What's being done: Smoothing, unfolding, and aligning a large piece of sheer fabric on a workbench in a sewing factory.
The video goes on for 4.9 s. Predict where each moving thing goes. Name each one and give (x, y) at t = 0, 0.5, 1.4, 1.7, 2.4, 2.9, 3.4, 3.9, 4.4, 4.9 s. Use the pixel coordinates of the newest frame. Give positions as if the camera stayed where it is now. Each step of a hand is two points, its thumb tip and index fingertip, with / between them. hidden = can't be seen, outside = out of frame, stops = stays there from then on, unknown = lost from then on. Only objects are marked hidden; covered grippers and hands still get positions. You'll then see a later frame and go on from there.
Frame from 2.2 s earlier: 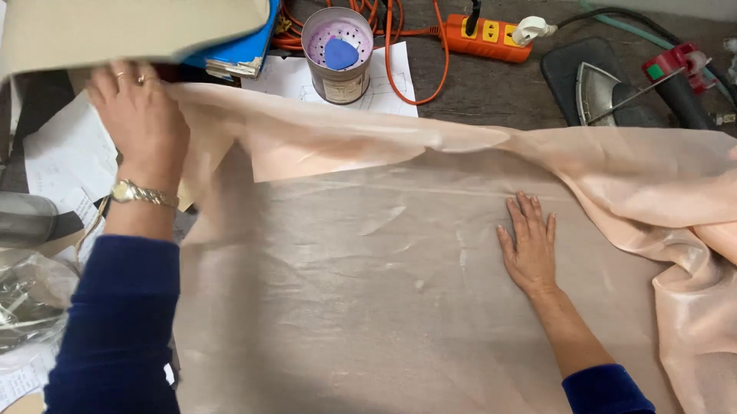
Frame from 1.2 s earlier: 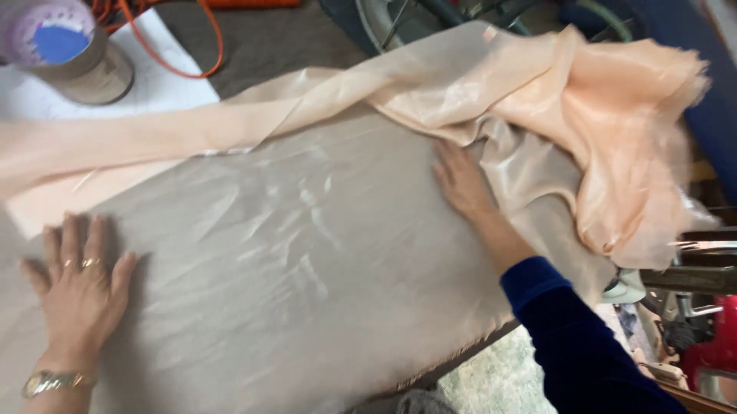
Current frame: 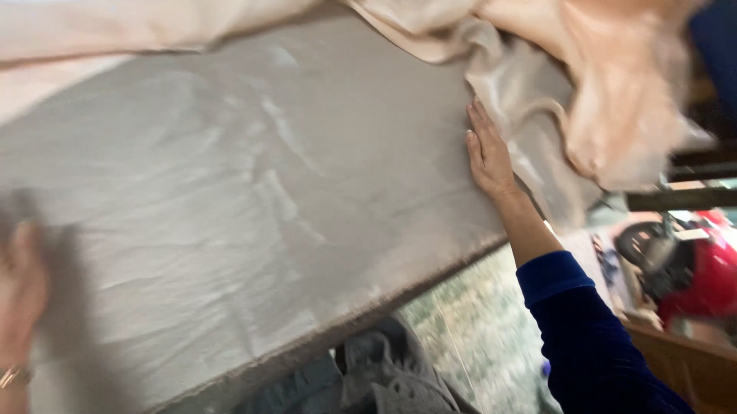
sheer peach fabric: (322, 149) (338, 158) (315, 168) (328, 169) (323, 160) (328, 163) (339, 155) (344, 149) (347, 163) (338, 153)
right hand: (469, 133)/(468, 106) (493, 211)/(495, 185) (476, 218)/(480, 187) (494, 208)/(497, 178) (487, 210)/(490, 182) (486, 210)/(492, 179) (500, 211)/(501, 182) (490, 215)/(495, 183) (492, 214)/(494, 182) (460, 159)/(461, 130)

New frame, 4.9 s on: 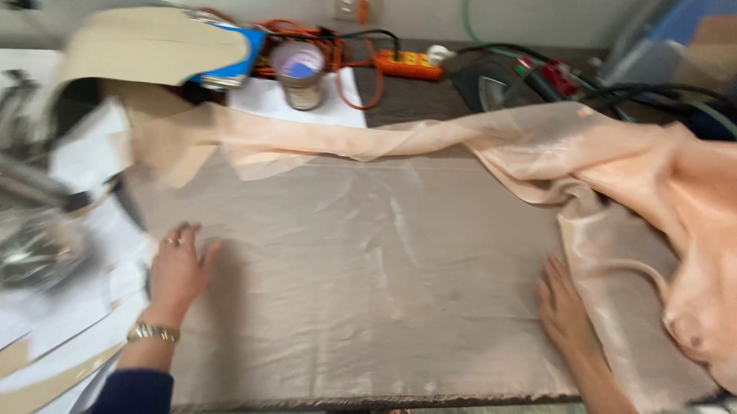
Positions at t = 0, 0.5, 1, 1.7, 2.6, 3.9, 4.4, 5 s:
sheer peach fabric: (432, 241) (417, 238) (449, 246) (491, 274) (491, 275) stops
left hand: (215, 249)/(197, 230) (241, 196)/(223, 179) unknown
right hand: (541, 288)/(546, 263) (511, 235)/(521, 215) (571, 280)/(568, 266) (588, 411)/(586, 401) (567, 412)/(563, 402) outside stops

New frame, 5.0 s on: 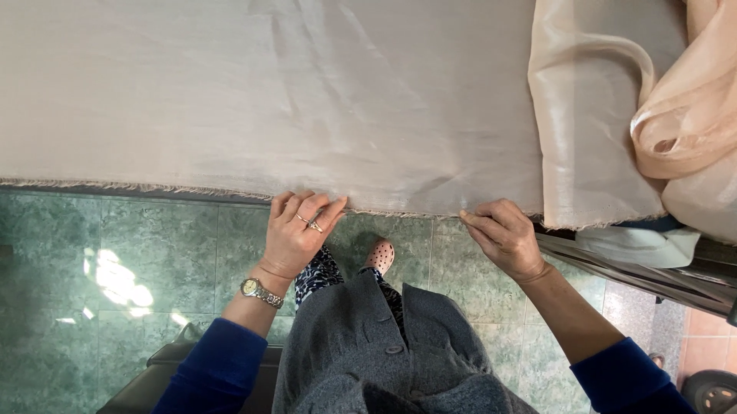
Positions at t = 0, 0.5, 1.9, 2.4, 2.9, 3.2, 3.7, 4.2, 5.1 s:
sheer peach fabric: (397, 34) (396, 36) (379, 36) (372, 31) (367, 29) (367, 32) (365, 31) (342, 24) (304, 33)
left hand: (338, 206)/(342, 202) (331, 206)/(334, 207) (327, 210)/(326, 211) (261, 206)/(261, 200) (257, 202)/(259, 199) (256, 202)/(259, 203) (253, 202)/(255, 204) (251, 204)/(253, 202) (187, 196)/(183, 188)
right hand: (464, 220)/(462, 217) (465, 219)/(463, 218) (342, 219)/(338, 212) (349, 214)/(344, 211) (349, 213)/(341, 210) (349, 213)/(343, 212) (349, 215)/(342, 212) (270, 208)/(263, 203) (271, 206)/(263, 201)

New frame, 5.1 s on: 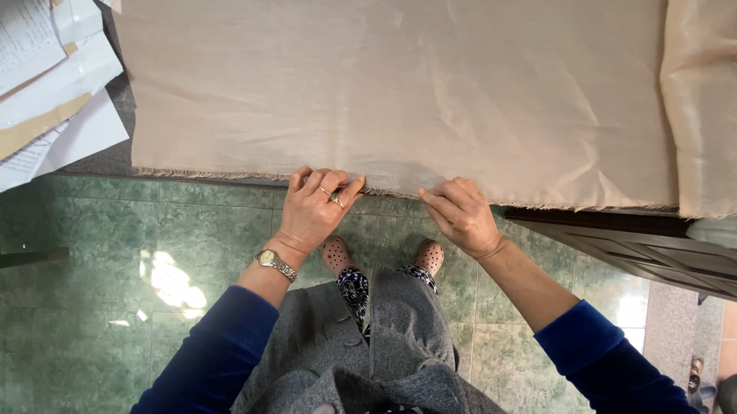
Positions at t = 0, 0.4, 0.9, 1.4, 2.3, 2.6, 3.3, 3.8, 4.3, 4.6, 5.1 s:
sheer peach fabric: (507, 34) (505, 27) (501, 24) (497, 24) (477, 24) (472, 24) (448, 30) (441, 26) (425, 23) (411, 22) (398, 30)
left hand: (357, 189)/(358, 181) (353, 188)/(356, 184) (347, 187)/(354, 190) (353, 188)/(349, 193) (287, 183)/(291, 186) (289, 182)/(289, 186) (238, 179)/(238, 177) (233, 181)/(238, 181) (231, 180)/(237, 181) (198, 182)/(196, 178) (183, 178)/(188, 181)
right hand: (427, 200)/(421, 195) (426, 199)/(420, 195) (426, 199)/(419, 195) (369, 200)/(364, 190) (371, 196)/(363, 193) (362, 199)/(356, 193) (319, 194)/(309, 187) (317, 195)/(308, 189) (262, 192)/(253, 183) (266, 193)/(255, 186) (267, 191)/(258, 187)

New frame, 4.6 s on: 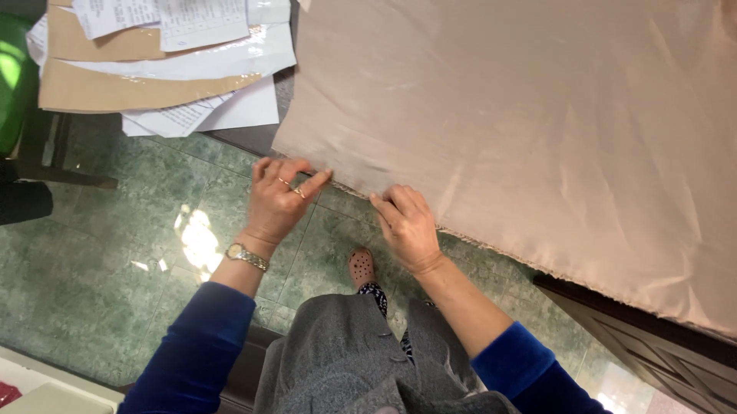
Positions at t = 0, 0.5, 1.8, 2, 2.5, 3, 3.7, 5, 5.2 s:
sheer peach fabric: (593, 103) (578, 106) (574, 94) (588, 101) (619, 92) (618, 83) (589, 89) (647, 110) (640, 111)
left hand: (326, 177)/(328, 174) (313, 169)/(317, 174) (274, 158)/(277, 160) (274, 164)/(274, 158) (276, 169)/(274, 155) (276, 169)/(273, 155) (331, 149)/(314, 107) (390, 98)/(367, 52) (394, 103)/(374, 54)
right hand: (377, 204)/(371, 196) (380, 203)/(374, 198) (381, 203)/(379, 201) (375, 206)/(376, 199) (373, 205)/(373, 200) (375, 203)/(376, 199) (377, 206)/(376, 202) (720, 248)/outside (708, 244)/(728, 220)

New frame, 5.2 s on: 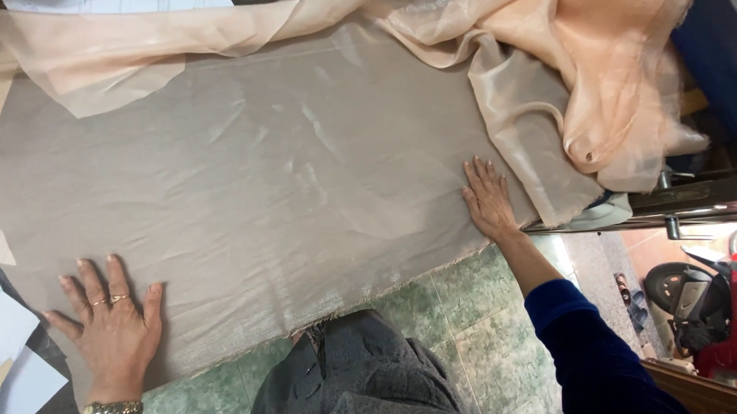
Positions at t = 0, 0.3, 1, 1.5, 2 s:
sheer peach fabric: (351, 149) (353, 150) (337, 149) (327, 132) (322, 131)
left hand: (158, 287)/(110, 259) (157, 286)/(108, 258) (125, 247)/(71, 218) (87, 166)/(38, 135) (72, 163)/(22, 136)
right hand: (466, 188)/(467, 162) (465, 189)/(466, 164) (453, 157)/(455, 132) (405, 84)/(408, 62) (408, 85)/(409, 62)

